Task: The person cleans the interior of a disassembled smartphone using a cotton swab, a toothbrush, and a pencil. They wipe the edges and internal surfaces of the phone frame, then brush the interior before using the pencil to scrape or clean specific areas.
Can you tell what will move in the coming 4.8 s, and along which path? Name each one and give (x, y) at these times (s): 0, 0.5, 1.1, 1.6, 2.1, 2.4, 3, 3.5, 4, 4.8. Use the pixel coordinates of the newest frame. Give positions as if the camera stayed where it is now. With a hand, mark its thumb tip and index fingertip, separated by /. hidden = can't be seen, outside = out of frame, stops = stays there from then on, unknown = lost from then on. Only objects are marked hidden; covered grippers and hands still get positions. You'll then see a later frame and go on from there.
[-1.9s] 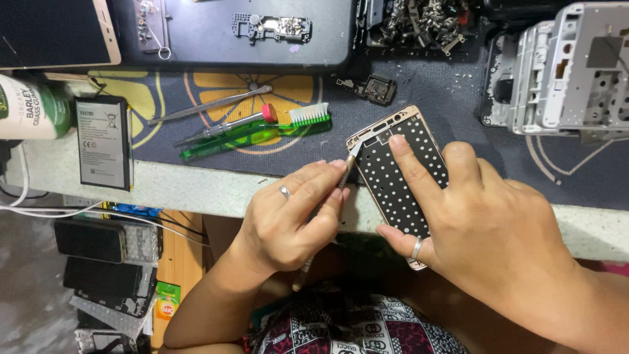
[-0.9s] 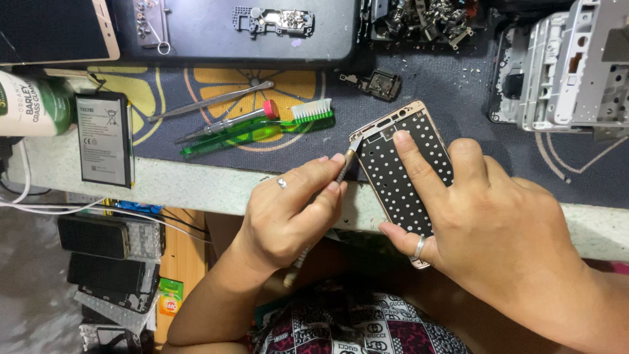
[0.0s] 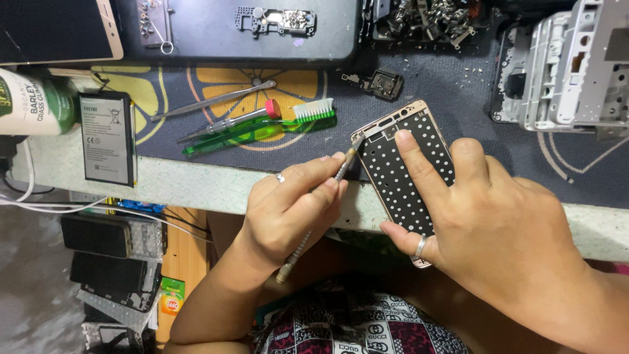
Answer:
gold phone frame with black dotted interior: (416, 180) (415, 179) (399, 195) (367, 200) stops
pencil-like metal craft knife: (321, 207) (323, 204) (319, 203) (330, 201) (338, 206) stops
left hand: (340, 176)/(331, 182) (341, 175)/(332, 179) (341, 170)/(330, 178) (351, 174)/(341, 175) (358, 182)/(345, 181) (358, 181)/(345, 180) (354, 179)/(346, 177) (356, 180)/(346, 181) (350, 180)/(343, 180) (356, 182)/(343, 185)
right hand: (395, 226)/(408, 138) (393, 224)/(407, 139) (396, 235)/(406, 149) (366, 222)/(378, 139) (370, 221)/(381, 140) stops

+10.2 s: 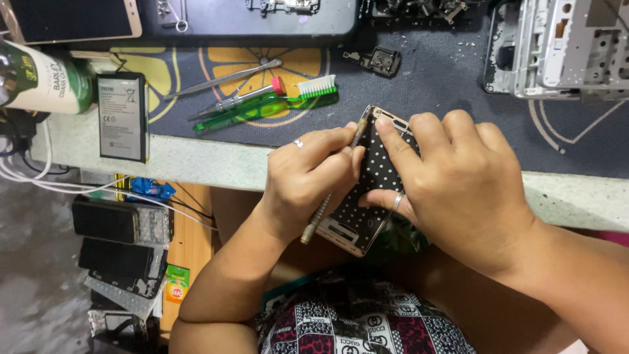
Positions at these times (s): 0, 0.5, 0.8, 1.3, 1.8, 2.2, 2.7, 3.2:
right hand: (377, 203)/(384, 121) (376, 202)/(382, 120) (379, 201)/(386, 122) (376, 201)/(385, 121) (377, 200)/(383, 119) (379, 201)/(384, 122) (388, 167)/(389, 125) (392, 115)/(380, 109)

